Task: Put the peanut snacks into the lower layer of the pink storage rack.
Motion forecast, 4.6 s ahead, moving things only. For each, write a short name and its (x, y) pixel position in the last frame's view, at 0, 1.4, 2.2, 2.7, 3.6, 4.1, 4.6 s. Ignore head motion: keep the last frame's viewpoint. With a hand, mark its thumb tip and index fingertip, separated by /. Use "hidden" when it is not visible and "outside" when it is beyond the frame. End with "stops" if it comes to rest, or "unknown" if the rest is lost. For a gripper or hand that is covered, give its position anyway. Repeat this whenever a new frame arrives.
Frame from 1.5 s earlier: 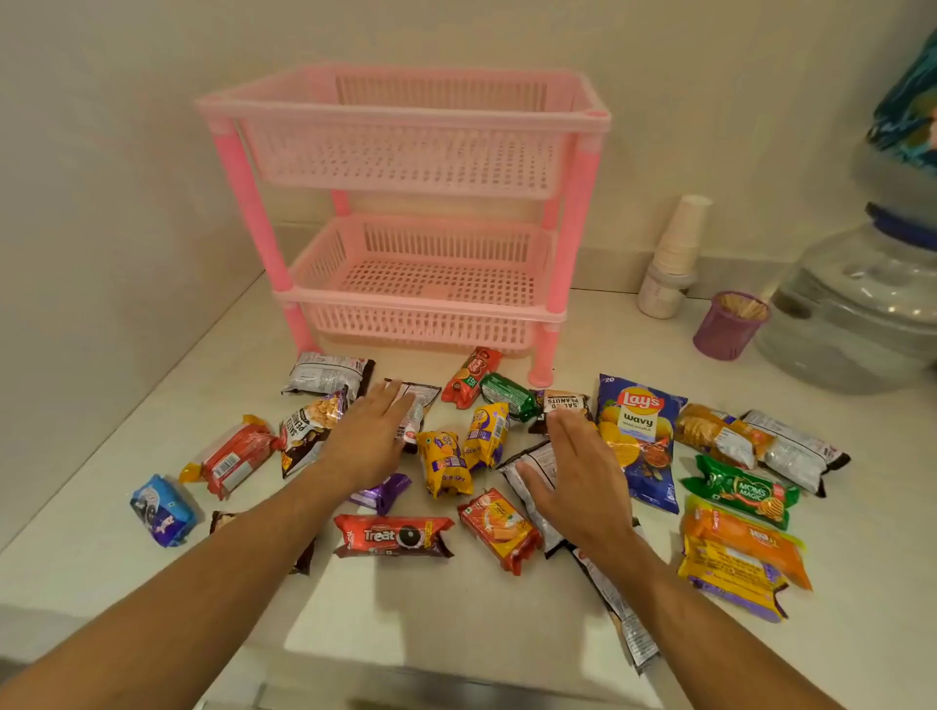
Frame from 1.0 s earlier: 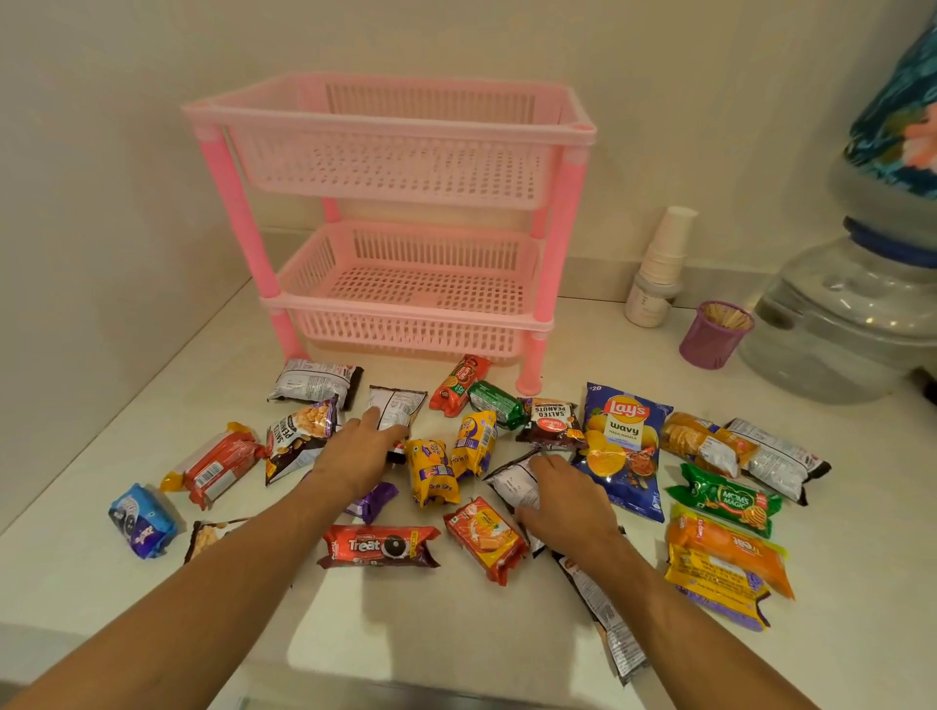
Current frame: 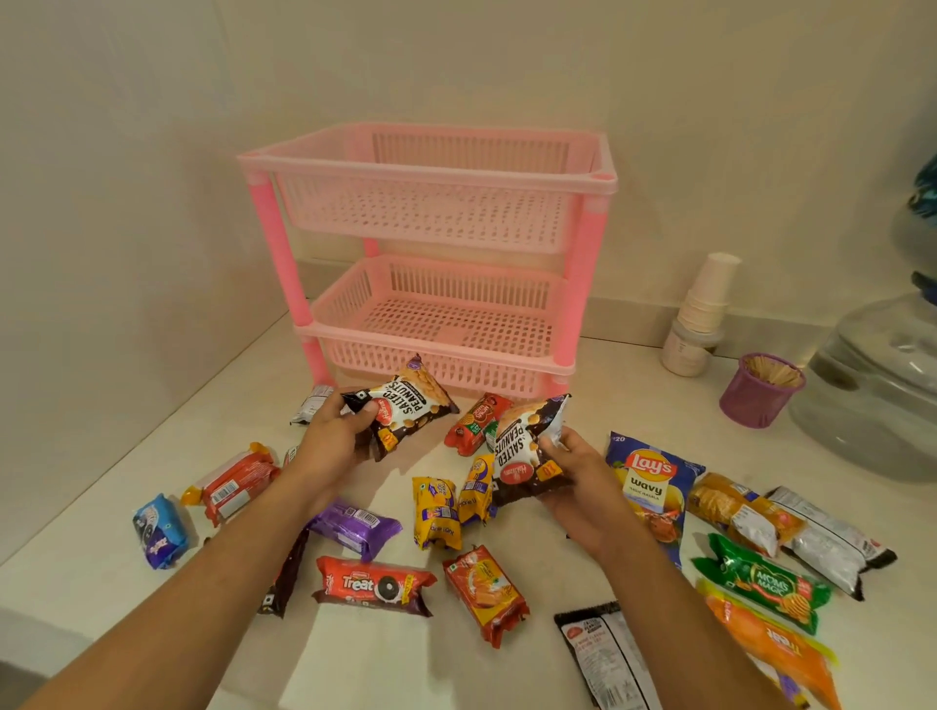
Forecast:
salted peanuts packet: (403, 405) (390, 299) (394, 311) (401, 309) (386, 302) stops
salted peanuts packet: (526, 448) (432, 301) (433, 319) (426, 312) stops
salted peanuts packet: (312, 405) (312, 405) (312, 405) (312, 405) (312, 405) (349, 405) (351, 410)
salted peanuts packet: (314, 460) (314, 460) (314, 460) (314, 460) (314, 460) (313, 461) (334, 461)
left hand: (375, 405)/(377, 391) (381, 298)/(388, 288) (393, 317)/(401, 293) (390, 319)/(403, 293) (347, 328)/(364, 306) (314, 430)/(341, 393) (346, 432)/(347, 398)
right hand: (536, 437)/(527, 415) (447, 298)/(434, 288) (432, 307)/(443, 291) (427, 323)/(432, 294) (361, 335)/(367, 310) (309, 437)/(345, 434) (333, 449)/(357, 431)

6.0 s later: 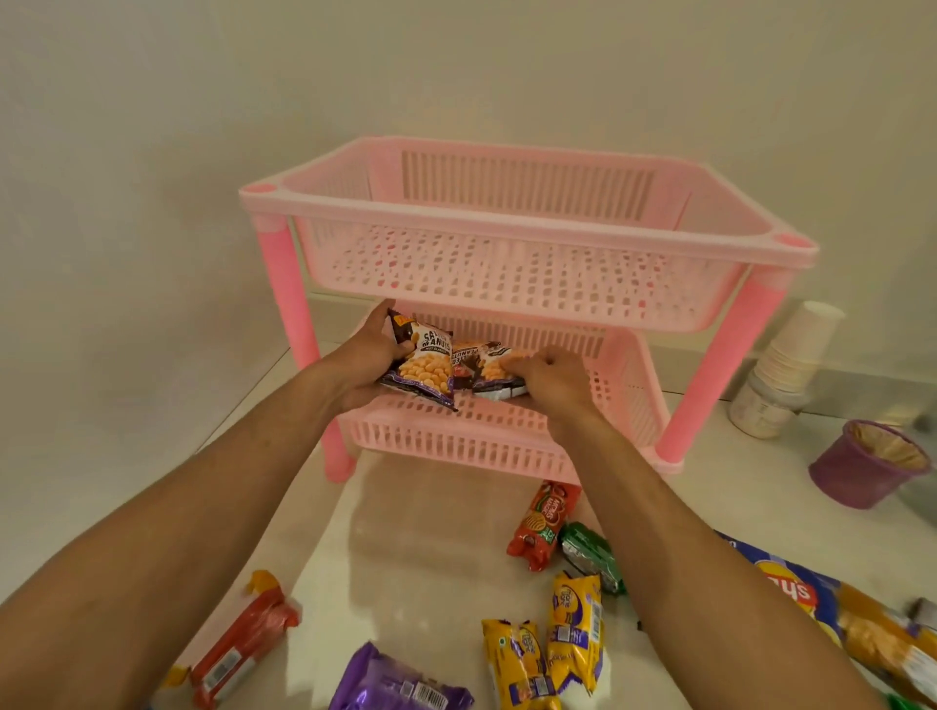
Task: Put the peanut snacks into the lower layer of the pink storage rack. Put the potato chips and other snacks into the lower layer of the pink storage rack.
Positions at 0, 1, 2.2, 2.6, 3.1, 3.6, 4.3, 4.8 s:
salted peanuts packet: (420, 360) (414, 395) (403, 393) stops
salted peanuts packet: (492, 369) (459, 404) (467, 407) stops
blue Lay's chips bag: (783, 586) (783, 586) (783, 586) (783, 586) (751, 617) (807, 602) (569, 436) (566, 379)
left hand: (412, 350)/(397, 303) (401, 370)/(410, 348) (471, 436)/(471, 416) (501, 539)/(496, 499) (498, 558)/(484, 506) (499, 555)/(480, 501) (496, 544)/(478, 495) (495, 544)/(479, 495)
right hand: (506, 362)/(532, 371) (461, 395)/(483, 398) (516, 456)/(523, 430) (683, 563)/(689, 545) (765, 629)/(830, 639) (815, 608)/(901, 587) (582, 427)/(612, 401) (582, 367)/(602, 337)

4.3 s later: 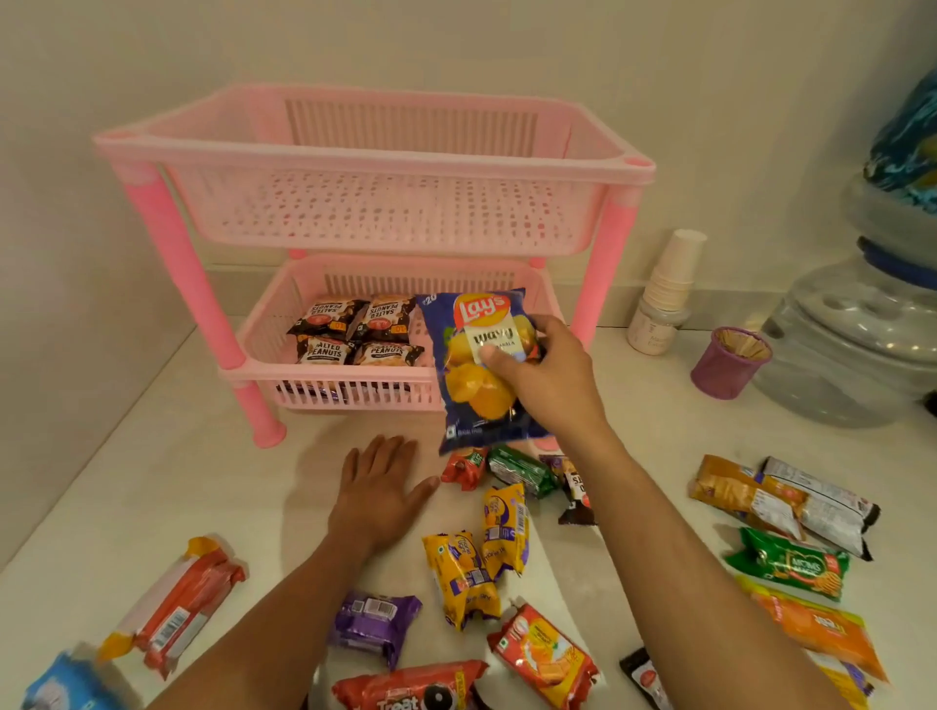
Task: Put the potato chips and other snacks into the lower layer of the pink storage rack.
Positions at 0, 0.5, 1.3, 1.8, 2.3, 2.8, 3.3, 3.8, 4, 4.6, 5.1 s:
blue Lay's chips bag: (482, 363) (482, 320) (491, 337) (489, 333) (498, 332) stops
slim red biscuit pack: (466, 467) (466, 467) (466, 467) (466, 467) (466, 467) (480, 437) (465, 451) (435, 433) (431, 408) (417, 288) (444, 294)
small green biscuit pack: (521, 470) (521, 470) (521, 470) (521, 470) (521, 470) (506, 460) (504, 458) (502, 432) (501, 415) (471, 324) (435, 354)
left hand: (431, 474)/(411, 437) (430, 474)/(411, 436) (431, 473)/(412, 435) (431, 475)/(412, 437) (430, 451)/(422, 438) (486, 462)/(462, 453) (462, 481)/(438, 459) (437, 470)/(419, 439) (434, 443)/(418, 409) (430, 298)/(419, 300) (450, 314)/(442, 317)
right hand: (485, 347)/(511, 323) (492, 305)/(508, 276) (474, 339)/(472, 328) (480, 328)/(483, 334) (507, 402)/(505, 393) (501, 471)/(517, 460) (498, 472)/(509, 448) (491, 448)/(492, 411) (491, 411)/(500, 374) (462, 304)/(476, 302) (421, 341)/(442, 337)

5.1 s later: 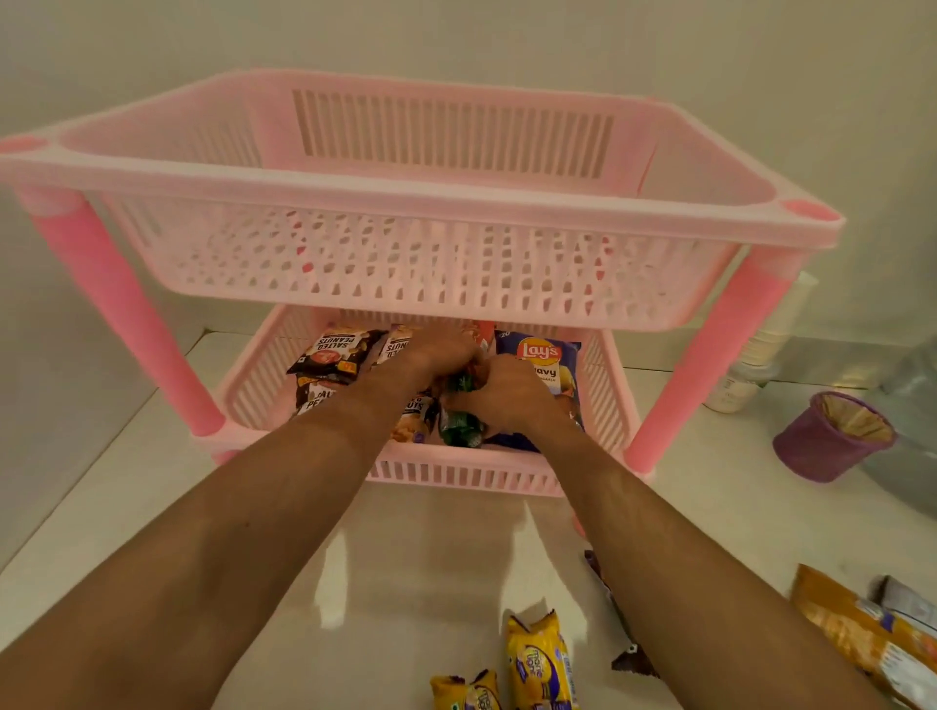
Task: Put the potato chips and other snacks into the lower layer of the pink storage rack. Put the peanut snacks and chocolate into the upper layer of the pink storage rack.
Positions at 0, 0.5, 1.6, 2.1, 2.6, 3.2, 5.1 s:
slim red biscuit pack: (477, 338) (473, 346) (460, 363) stops
small green biscuit pack: (461, 410) (462, 429) (454, 419) stops
salted peanuts packet: outside outside outside outside outside outside (228, 198)
red Treat biscuit pack: outside outside outside outside outside outside (367, 201)
left hand: (483, 362)/(473, 365) (480, 372)/(462, 346) (331, 706)/(315, 627) outside outside outside (267, 182)/(272, 201)
right hand: (445, 398)/(471, 389) (441, 411)/(492, 353) (389, 704)/(397, 618) outside outside outside (316, 171)/(363, 158)

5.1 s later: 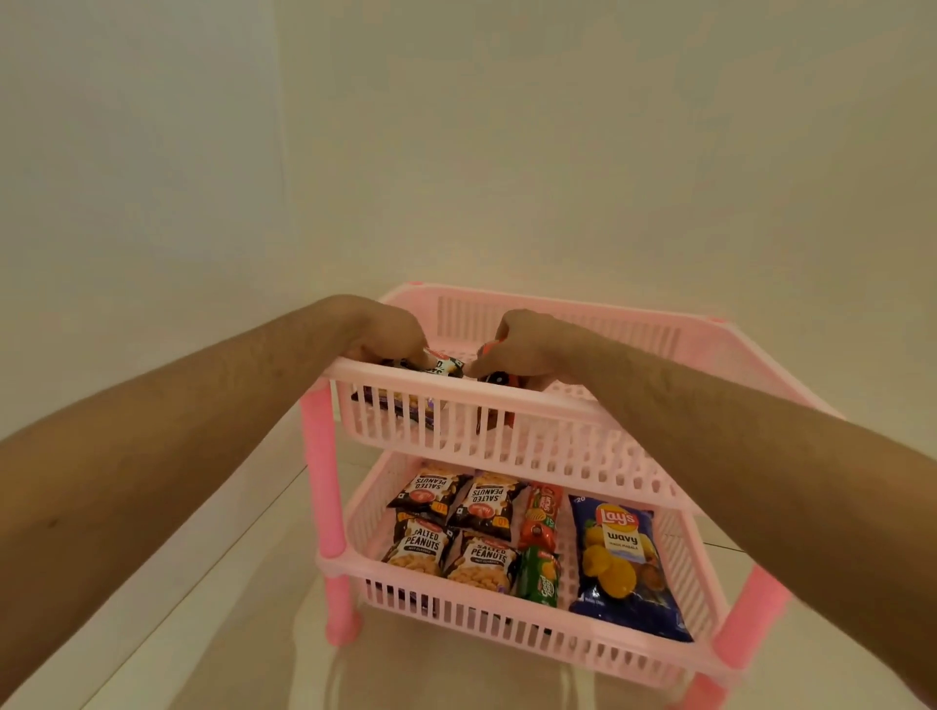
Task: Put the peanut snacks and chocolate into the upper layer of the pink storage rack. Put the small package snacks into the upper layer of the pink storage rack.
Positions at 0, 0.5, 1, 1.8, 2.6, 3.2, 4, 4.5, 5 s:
salted peanuts packet: (410, 384) (411, 399) (412, 417) stops
red Treat biscuit pack: (498, 389) (493, 406) (488, 424) stops
blue cookie pack: outside outside outside outside outside outside (501, 376) (552, 344) (542, 403)
red biscuit pack with yellow ends: outside outside outside outside outside outside (691, 406) (669, 340) (632, 415)

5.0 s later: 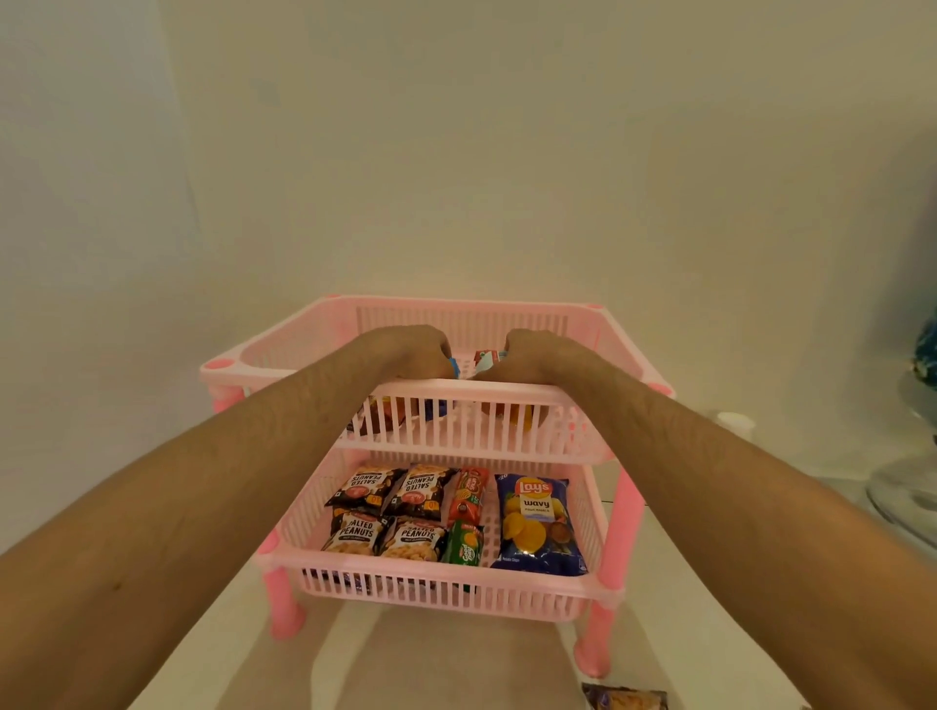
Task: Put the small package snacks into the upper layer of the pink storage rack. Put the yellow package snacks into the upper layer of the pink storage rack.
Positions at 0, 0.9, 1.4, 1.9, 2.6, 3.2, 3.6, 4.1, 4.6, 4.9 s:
blue cookie pack: (439, 389) (440, 408) (440, 421) stops
red biscuit pack with yellow ends: (502, 389) (490, 417) stops
yellow snack pack: outside outside outside outside outside (545, 441) (541, 324) (535, 352) (534, 395) (537, 399)
yellow snack pack: outside outside outside outside outside (638, 435) (641, 314) (586, 348) (574, 397) (576, 402)
left hand: (454, 380)/(450, 361) (469, 403)/(467, 394) outside/(496, 670) outside outside/(514, 669) (560, 482)/(544, 362) (554, 345)/(533, 278) (545, 372)/(544, 331) (535, 395)/(544, 369) (544, 407)/(553, 369)
right hand: (471, 378)/(504, 370) (512, 382)/(527, 348) (518, 691)/(533, 620) outside outside/(536, 671) (635, 486)/(622, 362) (641, 345)/(630, 270) (590, 371)/(567, 307) (571, 392)/(557, 369) (571, 393)/(554, 365)

